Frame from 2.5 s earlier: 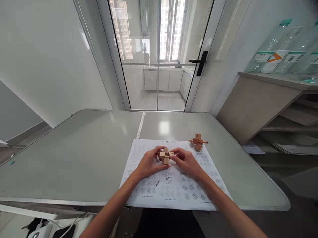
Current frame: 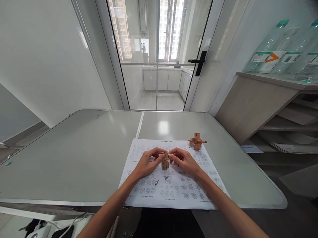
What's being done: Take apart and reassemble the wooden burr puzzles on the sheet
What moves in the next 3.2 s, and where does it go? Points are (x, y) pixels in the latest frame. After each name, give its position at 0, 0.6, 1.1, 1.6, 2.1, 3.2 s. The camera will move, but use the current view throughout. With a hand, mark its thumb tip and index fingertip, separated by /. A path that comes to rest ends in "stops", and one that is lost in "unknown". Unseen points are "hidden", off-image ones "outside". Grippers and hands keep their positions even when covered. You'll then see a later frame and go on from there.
partly assembled light wooden burr puzzle: (165, 161) (166, 161) (166, 160) (156, 146) (157, 147) (162, 153)
notched wooden puzzle piece: hidden hidden hidden (165, 160) (166, 157) (168, 154)
left hand: (165, 154)/(168, 154) (172, 173)/(168, 153) (170, 170)/(169, 156) (162, 151)/(157, 142) (163, 153)/(157, 142) (168, 162)/(165, 149)
right hand: (169, 155)/(169, 157) (171, 153)/(170, 157) (171, 154)/(170, 157) (170, 155)/(170, 150) (166, 164)/(166, 149) (168, 161)/(166, 148)

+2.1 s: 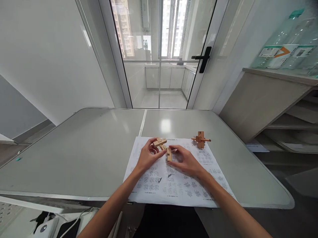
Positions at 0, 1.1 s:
partly assembled light wooden burr puzzle: (160, 144) (165, 150)
left hand: (166, 150)/(160, 140) (171, 159)/(168, 146)

